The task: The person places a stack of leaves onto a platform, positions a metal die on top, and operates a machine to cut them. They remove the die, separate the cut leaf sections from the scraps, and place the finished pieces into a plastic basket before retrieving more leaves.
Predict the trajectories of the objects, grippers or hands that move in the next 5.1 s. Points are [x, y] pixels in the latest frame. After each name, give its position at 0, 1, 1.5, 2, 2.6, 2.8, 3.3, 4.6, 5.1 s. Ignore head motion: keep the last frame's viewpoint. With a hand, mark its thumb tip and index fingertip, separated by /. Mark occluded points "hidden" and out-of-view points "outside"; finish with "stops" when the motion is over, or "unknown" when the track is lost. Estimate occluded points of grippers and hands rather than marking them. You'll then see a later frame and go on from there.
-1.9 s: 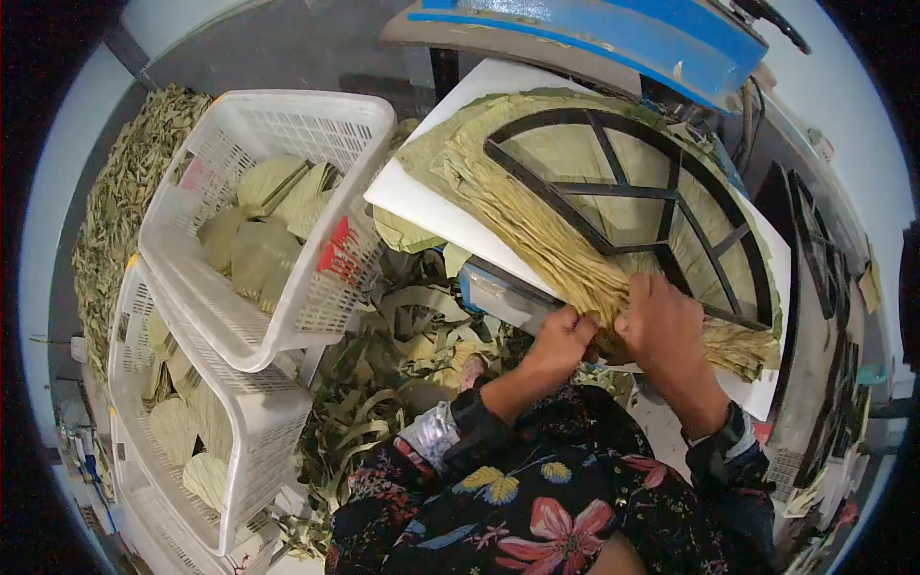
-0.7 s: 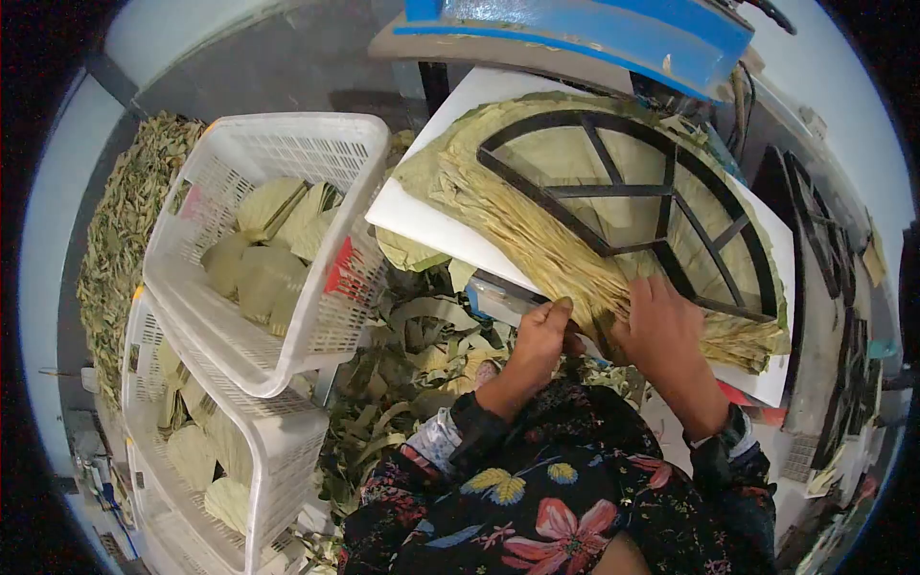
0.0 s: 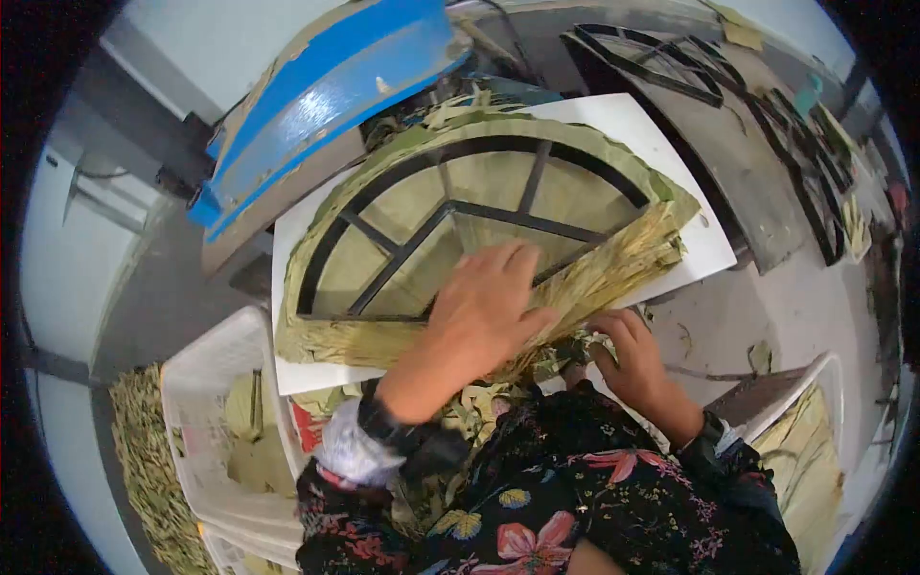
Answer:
stack of large dried lotus leaves: [482, 252] [535, 241] [543, 239] [549, 233] [544, 236] [544, 233] [533, 234] [536, 235] [538, 226]
left hand: [541, 305]/[526, 254] [557, 280]/[567, 245] [569, 307]/[577, 256] [559, 282]/[568, 249] [560, 279]/[555, 264] [559, 266]/[553, 253] [573, 292]/[568, 244] [560, 286]/[559, 250] [564, 269]/[562, 240]
right hand: [595, 349]/[595, 327] [590, 325]/[594, 287] [599, 312]/[600, 295] [607, 324]/[614, 302] [608, 315]/[610, 282] [610, 330]/[607, 293] [611, 322]/[614, 296] [604, 306]/[595, 282] [613, 302]/[618, 279]

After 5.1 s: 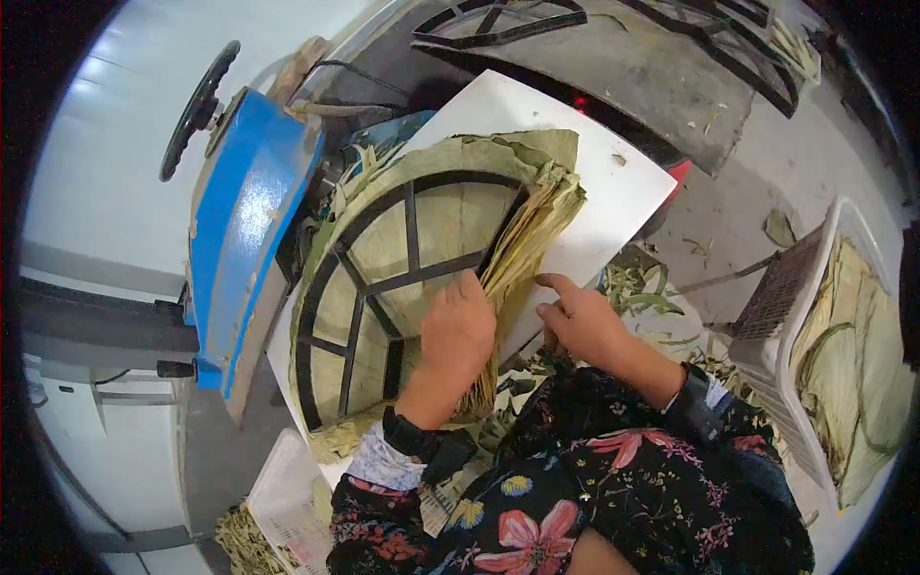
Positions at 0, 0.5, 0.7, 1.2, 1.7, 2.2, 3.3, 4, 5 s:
stack of large dried lotus leaves: [434, 280] [433, 273] [428, 265] [356, 331] [371, 330] [368, 327] [421, 233] stops
blue press swing arm with handwheel: [249, 230] [249, 230] [249, 230] [249, 230] [249, 230] [256, 251] [287, 297] [294, 288] [315, 263]
left hand: [481, 303]/[464, 279] [483, 312]/[462, 275] [471, 298]/[458, 267] [400, 352]/[387, 315] [173, 383]/[176, 385] [173, 364]/[178, 366] [176, 435]/[180, 416] [202, 435]/[201, 418] [196, 431]/[205, 388]
right hand: [543, 311]/[542, 282] [529, 322]/[513, 310] [542, 325]/[528, 319] [458, 403]/[416, 355] [461, 404]/[431, 385] [457, 406]/[434, 386] [204, 413]/[223, 435] [255, 404]/[267, 426] [289, 159]/[315, 216]

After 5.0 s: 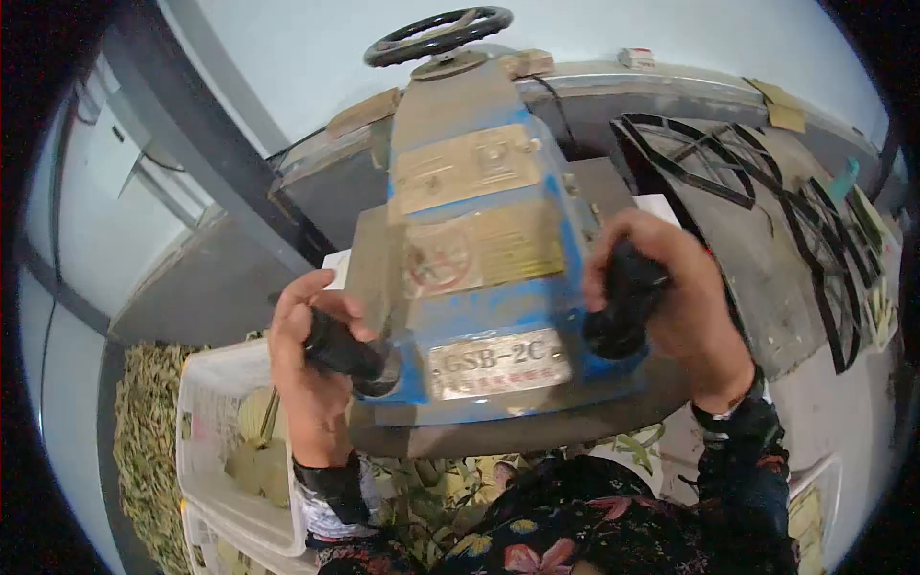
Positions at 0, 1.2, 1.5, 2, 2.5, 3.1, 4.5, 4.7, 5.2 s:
black fan-shaped metal cutting die: [479, 302] [479, 302] [479, 302] [479, 302] [479, 302] [479, 302] [479, 307] [544, 290] [745, 263]
stack of large dried lotus leaves: [604, 307] [604, 307] [604, 307] [604, 307] [478, 327] [379, 364] hidden hidden hidden
blue press swing arm with handwheel: [482, 252] [549, 231] [529, 238] [393, 235] [384, 166] stops
left hand: [292, 306]/[322, 274] [477, 324]/[480, 285] [355, 312]/[362, 287] [328, 374]/[267, 327] [456, 424]/[468, 398] [354, 499]/[335, 477] [474, 406]/[510, 378] [555, 491]/[583, 454] [569, 388]/[576, 360]
right hand: [643, 227]/[603, 262] [719, 203]/[707, 228] [694, 213]/[660, 234] [598, 274]/[633, 232] [633, 265]/[646, 256] [499, 381]/[496, 359] [542, 337]/[550, 319] [637, 322]/[645, 303] [787, 316]/[796, 311]

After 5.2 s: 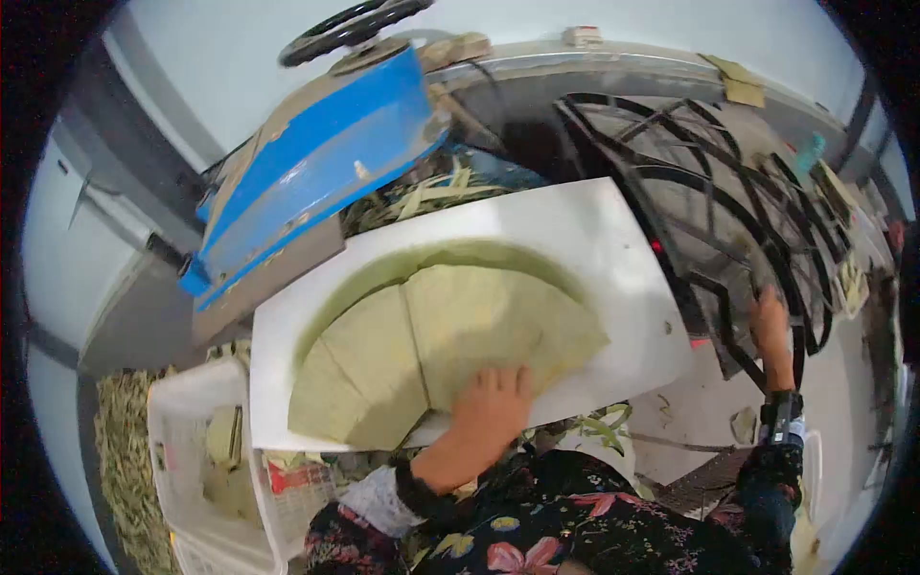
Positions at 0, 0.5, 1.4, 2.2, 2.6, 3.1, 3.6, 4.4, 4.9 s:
black fan-shaped metal cutting die: [704, 244] [674, 214] hidden hidden hidden [714, 244] stops
stack of cut fan-shaped leaf pieces: [453, 345] [337, 339] [357, 419] [185, 437] [214, 440] hidden hidden hidden hidden
left hand: [513, 399]/[518, 370] [323, 415]/[305, 385] [354, 479]/[358, 456] [191, 467]/[185, 457] [225, 455]/[226, 456] [431, 508]/[441, 498] [569, 511]/[582, 503] outside outside
right hand: [752, 301]/[762, 294] [670, 251]/[672, 216] [366, 364]/[360, 341] [377, 400]/[362, 375] [368, 405]/[349, 381] [492, 554]/[494, 537] outside outside outside

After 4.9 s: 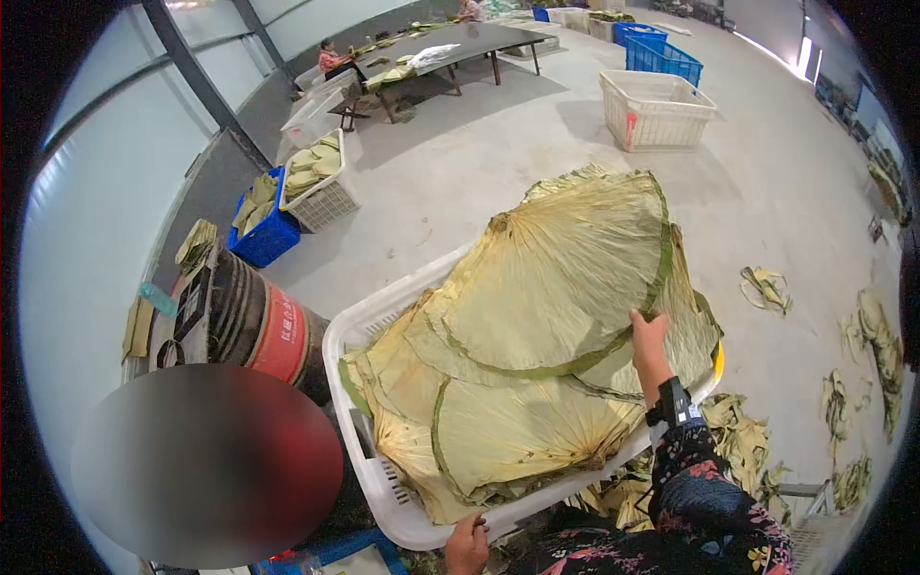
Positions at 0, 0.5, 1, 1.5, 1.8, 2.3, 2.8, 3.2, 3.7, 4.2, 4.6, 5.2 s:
stack of green-rimmed lotus leaves: [561, 273] [555, 277] [431, 265] [267, 536] outside hidden hidden outside hidden outside outside outside
left hand: [477, 528]/[477, 514] [484, 541]/[482, 528] [410, 533]/[386, 513] outside outside unknown
right hand: [630, 308]/[649, 306] [613, 301]/[628, 294] [469, 351]/[483, 337] [328, 562]/[313, 534] outside outside outside outside outside outside outside outside

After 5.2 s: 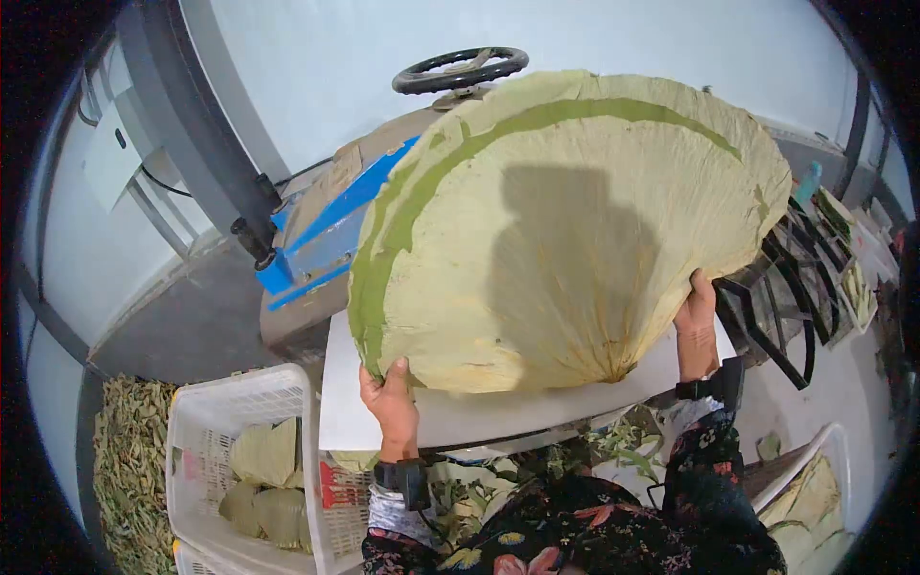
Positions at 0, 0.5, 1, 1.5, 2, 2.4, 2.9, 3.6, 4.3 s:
black fan-shaped metal cutting die: [769, 302] [769, 302] [769, 302] [769, 302] [769, 302] [769, 302] [688, 255] [432, 327] [543, 297]
stack of green-rimmed lotus leaves: [561, 237] [551, 253] [529, 258] [512, 338] [519, 328] [523, 321] [501, 328] [476, 352] [541, 328]
left hand: [405, 367]/[386, 348] [401, 366]/[385, 358] [368, 366]/[354, 352] [384, 351]/[373, 355] [545, 427]/[534, 379] [553, 422]/[536, 385] [554, 423]/[538, 384] [549, 426]/[543, 386] [554, 420]/[549, 379]
right hand: [699, 274]/[683, 247] [670, 275]/[659, 254] [680, 286]/[665, 267] [621, 337]/[622, 331] [615, 335]/[620, 329] [759, 298]/[772, 288] [757, 294]/[760, 277] [551, 315]/[551, 303] [552, 311]/[548, 306]

